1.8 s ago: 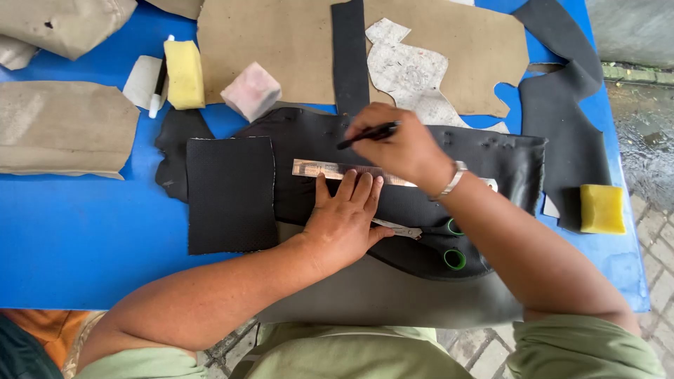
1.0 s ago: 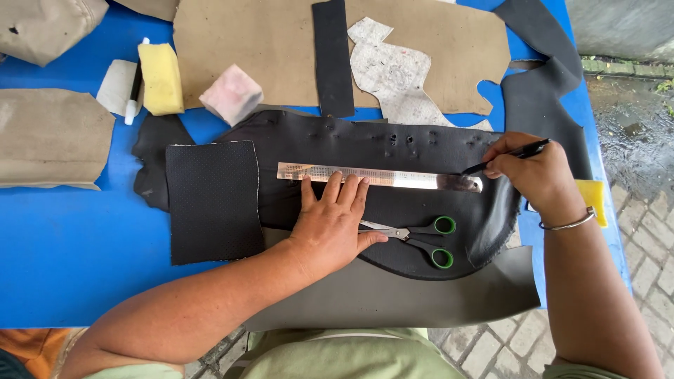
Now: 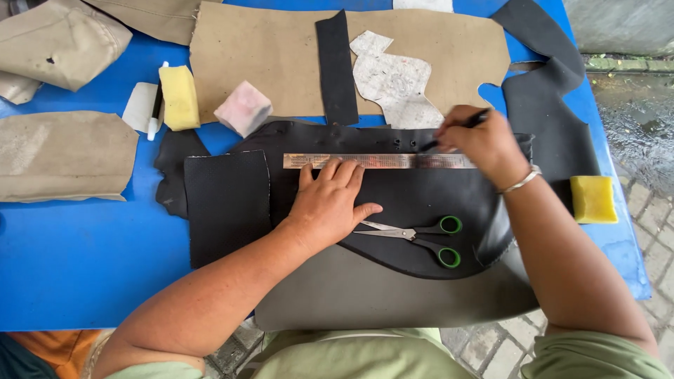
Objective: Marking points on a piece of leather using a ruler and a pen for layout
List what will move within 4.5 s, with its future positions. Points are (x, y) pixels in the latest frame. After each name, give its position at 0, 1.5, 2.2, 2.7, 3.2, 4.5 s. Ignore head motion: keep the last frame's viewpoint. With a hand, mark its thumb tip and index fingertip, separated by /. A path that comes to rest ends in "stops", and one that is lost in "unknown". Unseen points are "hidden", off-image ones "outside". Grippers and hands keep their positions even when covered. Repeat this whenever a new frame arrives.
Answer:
steel ruler: (381, 161) (397, 140) (388, 140) (383, 143) (380, 144) (374, 146)
black pen: (456, 130) (474, 154) (470, 151) (447, 159) (447, 160) (356, 112)
left hand: (378, 209)/(360, 168) (344, 143)/(339, 144) (366, 175)/(358, 147) (368, 180)/(358, 148) (368, 183)/(357, 148) (367, 185)/(352, 148)
right hand: (442, 136)/(436, 135) (447, 152)/(444, 149) (446, 152)/(443, 153) (440, 159)/(437, 144) (437, 161)/(437, 145) (347, 119)/(343, 114)

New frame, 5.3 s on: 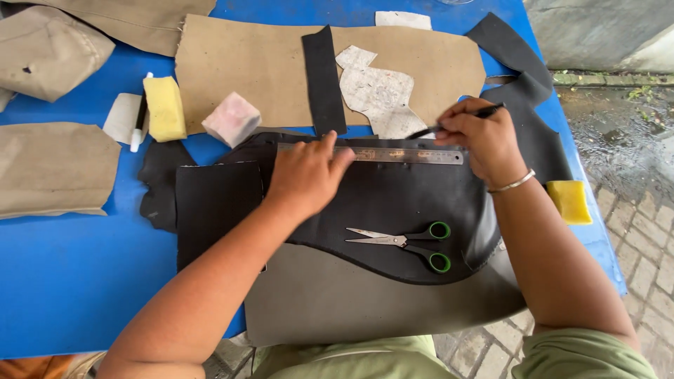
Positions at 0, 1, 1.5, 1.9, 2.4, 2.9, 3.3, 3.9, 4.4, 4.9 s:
steel ruler: (371, 155) (370, 154) (373, 154) (375, 154) (374, 159) (361, 161) (369, 159) (373, 160) (405, 150) (409, 160)
black pen: (456, 120) (452, 126) (460, 132) (486, 138) (482, 133) (314, 121) (398, 129) (423, 158) (456, 146) (453, 158)
left hand: (351, 154)/(330, 134) (325, 128)/(322, 149) (360, 179)/(343, 152) (362, 184)/(345, 157) (365, 199)/(345, 161) (366, 202)/(343, 160) (364, 201)/(343, 162) (362, 199)/(344, 163) (405, 210)/(389, 154) (412, 210)/(388, 164)
right hand: (445, 121)/(443, 118) (444, 129)/(440, 126) (453, 134)/(447, 131) (477, 138)/(471, 135) (473, 135)/(468, 132) (306, 124)/(300, 121) (389, 130)/(385, 127) (417, 172)/(420, 152) (450, 155)/(457, 144) (454, 168)/(455, 156)

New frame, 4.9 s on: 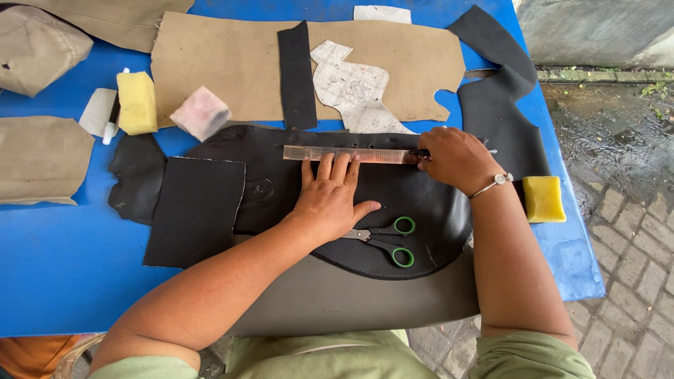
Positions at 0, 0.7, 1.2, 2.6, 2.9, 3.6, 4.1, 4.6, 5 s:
black pen: (423, 154) (431, 122) (372, 138) (473, 122) (468, 121) (382, 141) (418, 132) (433, 130) (451, 130)
left hand: (377, 206)/(356, 159) (379, 205)/(358, 161) (381, 210)/(358, 162) (382, 206)/(358, 157) (380, 206)/(357, 157) (379, 218)/(356, 169) stops
right hand: (424, 164)/(426, 152) (431, 100)/(414, 106) (362, 145)/(361, 137) (471, 128)/(468, 131) (466, 129)/(460, 130) (369, 139)/(375, 139) (410, 129)/(415, 132) (427, 128)/(426, 130) (445, 129)/(444, 128)

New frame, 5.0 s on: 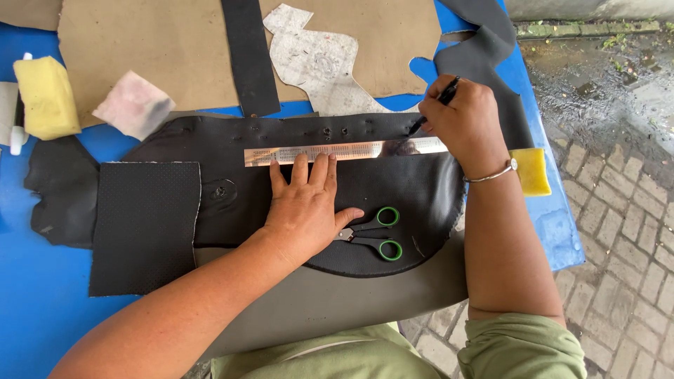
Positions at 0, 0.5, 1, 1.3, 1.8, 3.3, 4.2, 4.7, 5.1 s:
steel ruler: (351, 152) (351, 154) (349, 159) (350, 159) (351, 159) (291, 154) (301, 156) (318, 143) (317, 135)
black pen: (433, 108) (406, 108) (372, 129) (383, 129) (429, 103) (261, 122) (414, 117) (381, 140) (374, 140)
left hand: (358, 215)/(331, 157) (357, 217)/(330, 164) (354, 221)/(331, 168) (355, 221)/(331, 168) (353, 220)/(329, 168) (300, 211)/(264, 170) (278, 189)/(263, 163) (250, 146)/(243, 144) (244, 130)/(239, 143)
right hand: (426, 108)/(425, 107) (394, 108)/(393, 108) (359, 131)/(359, 128) (375, 127)/(373, 126) (420, 106)/(427, 108) (253, 125)/(250, 121) (394, 114)/(391, 113) (375, 147)/(375, 136) (374, 142)/(370, 136)

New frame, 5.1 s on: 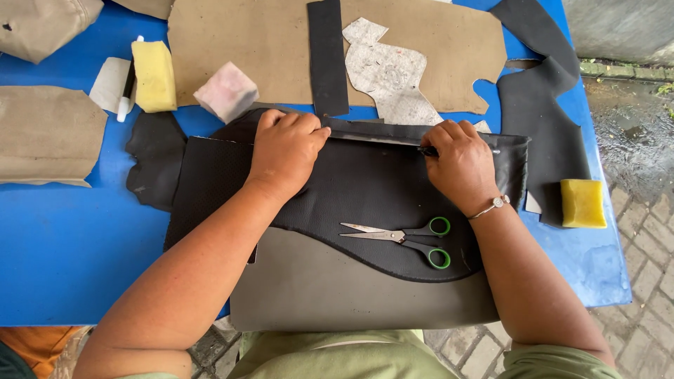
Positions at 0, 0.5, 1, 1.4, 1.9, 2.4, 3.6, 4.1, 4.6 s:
steel ruler: (381, 139) (369, 139) (358, 141) (367, 139) (372, 142) (376, 142) (406, 145) stops
black pen: (432, 151) (439, 147) (310, 98) (356, 106) (423, 118) (476, 121) (454, 121) (468, 125) (495, 112)
left hand: (318, 125)/(310, 137) (349, 180)/(343, 146) (353, 190)/(338, 147) (352, 189)/(338, 148) (351, 189)/(338, 149) (352, 188)/(341, 149) (376, 191)/(363, 146) (376, 192)/(364, 146) (372, 192)/(358, 147)
right hand: (431, 153)/(429, 146) (423, 146)/(425, 138) (298, 87)/(296, 89) (347, 94)/(348, 94) (420, 108)/(412, 114) (476, 107)/(473, 115) (447, 107)/(447, 115) (474, 114)/(463, 121) (499, 118)/(501, 122)

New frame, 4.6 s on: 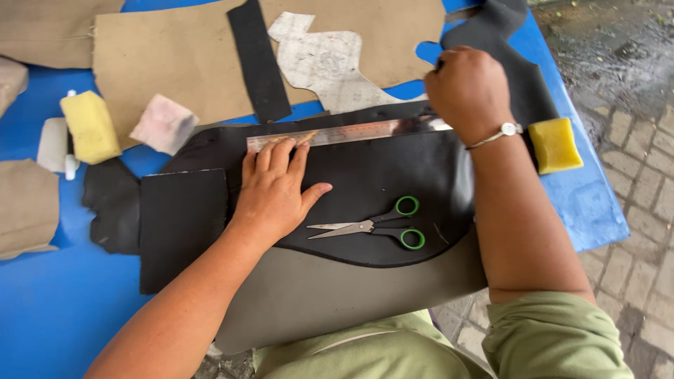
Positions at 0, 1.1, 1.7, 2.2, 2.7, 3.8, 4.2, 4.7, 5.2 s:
steel ruler: (352, 133) (333, 141) (342, 141) (343, 141) (339, 149) (337, 151) (339, 150) (340, 150) (339, 156)
black pen: (438, 72) (290, 111) (397, 100) (464, 87) (438, 80) (368, 113) (440, 98) (460, 96) (351, 103)
left hand: (328, 186)/(304, 144) (324, 200)/(299, 155) (321, 198)/(301, 154) (325, 197)/(302, 152) (322, 205)/(300, 165) (322, 209)/(299, 165) (322, 209)/(300, 164) (327, 206)/(303, 155) (323, 215)/(302, 174)
right hand: (442, 77)/(448, 80) (285, 114)/(278, 110) (395, 100)/(388, 97) (467, 86)/(455, 95) (435, 77)/(426, 79) (361, 113)/(355, 113) (438, 95)/(430, 95) (458, 94)/(451, 102) (343, 106)/(339, 103)

